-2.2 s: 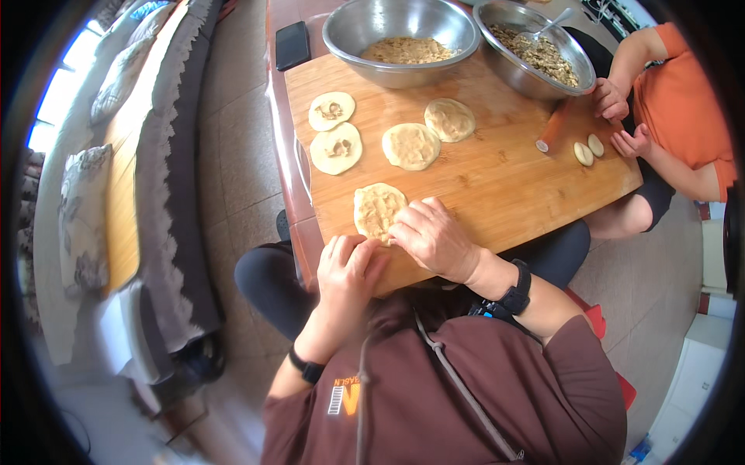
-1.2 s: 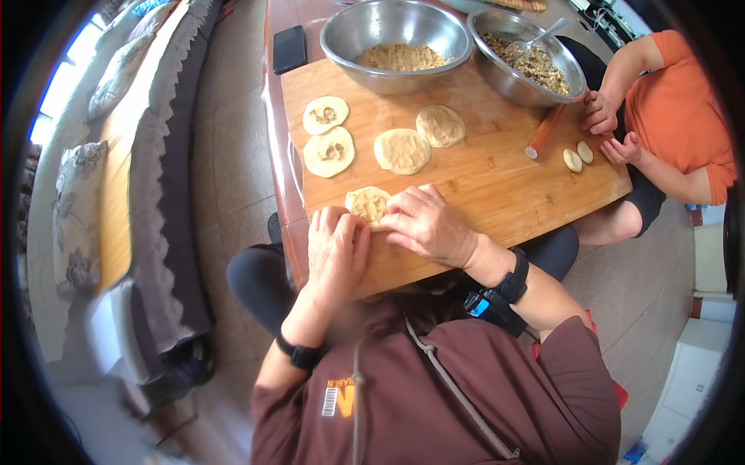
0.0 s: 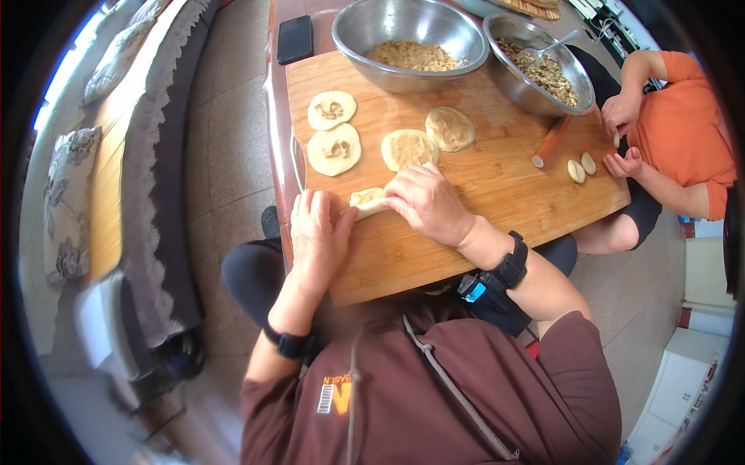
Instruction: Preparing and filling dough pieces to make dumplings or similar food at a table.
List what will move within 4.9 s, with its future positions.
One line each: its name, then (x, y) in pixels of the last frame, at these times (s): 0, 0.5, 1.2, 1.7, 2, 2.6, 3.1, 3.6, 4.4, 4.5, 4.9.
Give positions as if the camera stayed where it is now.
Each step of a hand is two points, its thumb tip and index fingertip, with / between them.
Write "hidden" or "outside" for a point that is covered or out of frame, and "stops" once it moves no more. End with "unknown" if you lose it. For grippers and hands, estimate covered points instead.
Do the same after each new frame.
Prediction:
round dough piece spread with paste: (369, 202) (366, 192) (375, 214) (377, 214) (380, 215) (375, 217) (375, 216) (375, 215) (368, 215) stops
left hand: (351, 211)/(342, 209) (352, 201)/(338, 195) (358, 220)/(348, 213) (356, 218)/(359, 207) (355, 215)/(357, 218) stops
right hand: (389, 202)/(394, 196) (385, 191)/(389, 184) (396, 208)/(399, 202) (404, 215)/(404, 201) (401, 214)/(410, 205) (398, 209)/(395, 203) (391, 205)/(399, 202) (393, 201)/(400, 200) (380, 205)/(386, 197) (374, 210)/(378, 202) (376, 216)/(368, 196)

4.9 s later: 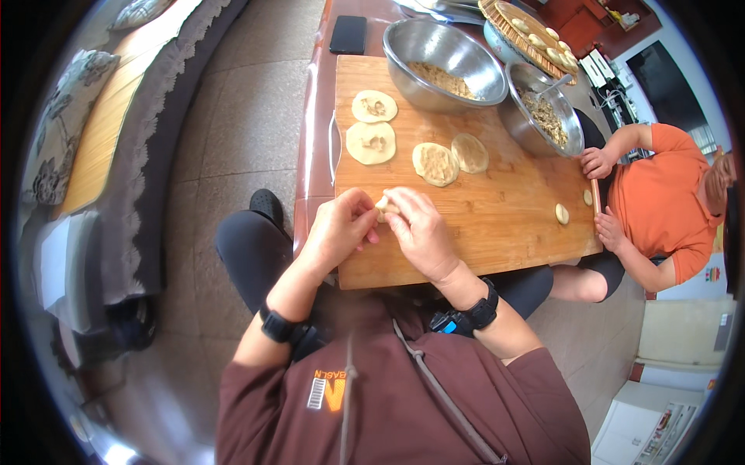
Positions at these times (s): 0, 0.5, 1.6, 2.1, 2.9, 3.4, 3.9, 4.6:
round dough piece spread with paste: (382, 207) (388, 201) (401, 206) (392, 218) (397, 208) (392, 204) (392, 205) (399, 210)
left hand: (376, 210)/(373, 210) (376, 212)/(377, 205) (386, 193)/(382, 189) (339, 171)/(342, 163) (385, 221)/(378, 217) (372, 198)/(370, 191) (379, 216)/(378, 209) (357, 211)/(362, 200)
right hand: (395, 209)/(393, 189) (392, 202)/(389, 192) (414, 184)/(412, 166) (389, 171)/(381, 132) (416, 202)/(416, 191) (391, 221)/(392, 212) (396, 200)/(403, 202) (403, 146)/(422, 110)

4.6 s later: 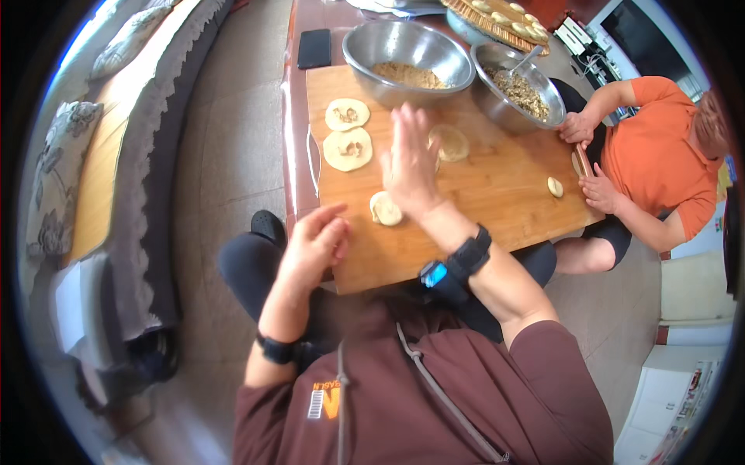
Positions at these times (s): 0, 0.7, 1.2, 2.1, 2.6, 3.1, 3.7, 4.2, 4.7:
round dough piece spread with paste: (385, 209) (384, 209) (379, 212) (381, 212) (370, 208) (522, 153) (540, 163) stops
left hand: (344, 217)/(349, 205) (374, 220)/(365, 215) (331, 199)/(325, 204) (310, 199)/(319, 208) (280, 196)/(288, 203) (244, 182)/(252, 188) (247, 192)/(258, 197) (270, 195)/(274, 195) (387, 180)/(385, 174)
right hand: (379, 146)/(391, 108) (394, 153)/(403, 118) (360, 161)/(367, 123) (357, 158)/(368, 119) (366, 197)/(375, 190) (524, 149)/(524, 146) (440, 168)/(442, 162) (433, 170)/(438, 168) (431, 162)/(431, 164)

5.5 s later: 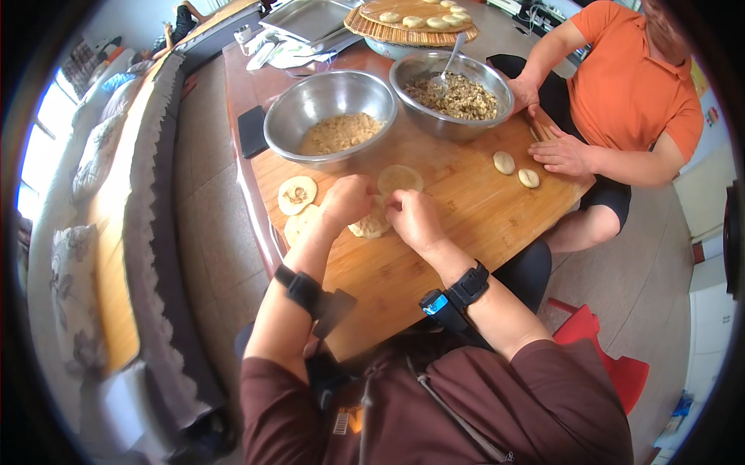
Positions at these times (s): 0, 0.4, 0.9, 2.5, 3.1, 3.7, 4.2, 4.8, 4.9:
round dough piece spread with paste: (370, 220) (370, 218) (365, 223) (362, 223) (357, 238) (361, 265) (367, 270) (353, 270) (352, 269)
left hand: (372, 196)/(370, 190) (366, 198)/(365, 192) (372, 208)/(371, 199) (350, 203)/(351, 196) (352, 231)/(356, 220) (342, 275)/(340, 253) (357, 276)/(344, 273) stops
right hand: (389, 203)/(391, 205) (384, 200)/(388, 203) (373, 205)/(383, 204) (374, 201)/(374, 199) (362, 235)/(362, 225) (375, 270)/(369, 246) (383, 268)/(384, 248) (376, 256)/(377, 244) (375, 254)/(375, 242)

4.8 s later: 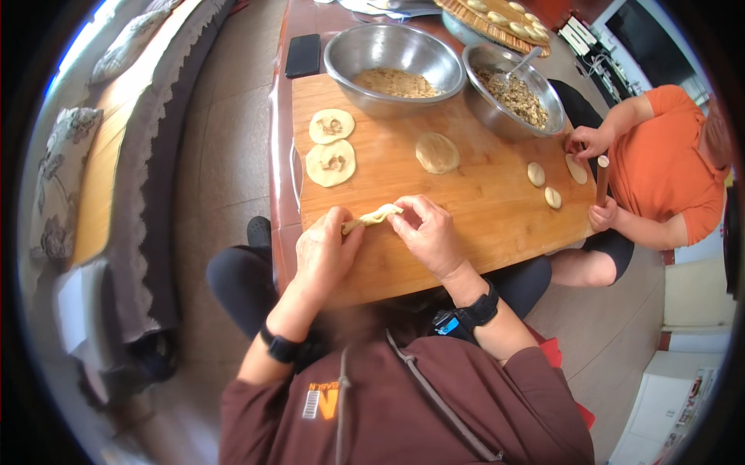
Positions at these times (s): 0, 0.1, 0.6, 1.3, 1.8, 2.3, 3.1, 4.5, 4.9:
round dough piece spread with paste: (372, 217) (372, 216) (371, 217) (373, 213) (361, 221) (358, 215) (349, 215) (355, 216) (369, 217)
left hand: (361, 224)/(346, 216) (361, 225)/(349, 219) (363, 229)/(350, 219) (352, 226)/(354, 221) (349, 227)/(347, 220) (349, 222)/(344, 209) (341, 213)/(333, 203) (349, 223)/(346, 212) (361, 211)/(357, 204)
right hand: (393, 214)/(398, 202) (393, 211)/(397, 199) (391, 212)/(387, 212) (398, 193)/(399, 191) (382, 218)/(374, 203) (366, 214)/(361, 203) (363, 214)/(353, 205) (365, 212)/(366, 204) (381, 210)/(381, 206)

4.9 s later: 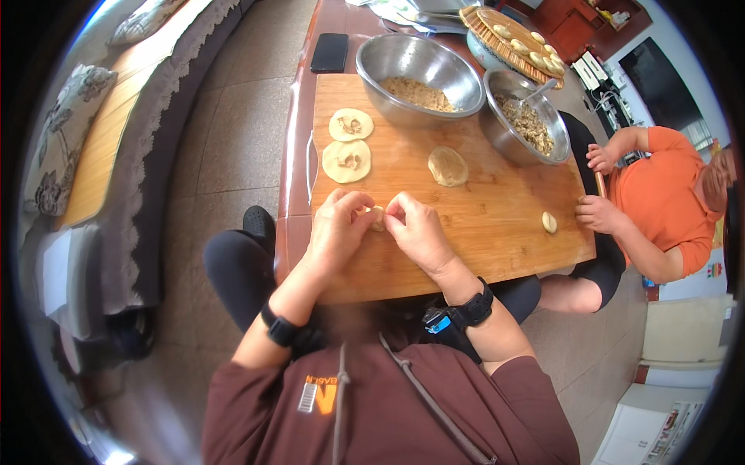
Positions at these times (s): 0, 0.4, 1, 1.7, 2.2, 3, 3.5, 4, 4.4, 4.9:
round dough piece spread with paste: (377, 217) (382, 217) (384, 223) (373, 227) (380, 235) (389, 224) (395, 240) (397, 231) (398, 232) (425, 231)
left hand: (369, 211)/(366, 204) (372, 221)/(378, 203) (382, 227)/(376, 207) (329, 190)/(323, 169) (314, 167)/(314, 150) (382, 229)/(382, 210) (384, 225)/(390, 215) (384, 212)/(388, 211) (387, 206)/(393, 208) (416, 213)/(412, 213)
right hand: (388, 212)/(389, 209) (391, 225)/(391, 212) (400, 222)/(400, 217) (365, 170)/(388, 133) (344, 184)/(373, 139) (399, 231)/(404, 218) (404, 228)/(404, 213) (405, 224)/(402, 207) (401, 230)/(404, 206) (431, 218)/(428, 210)

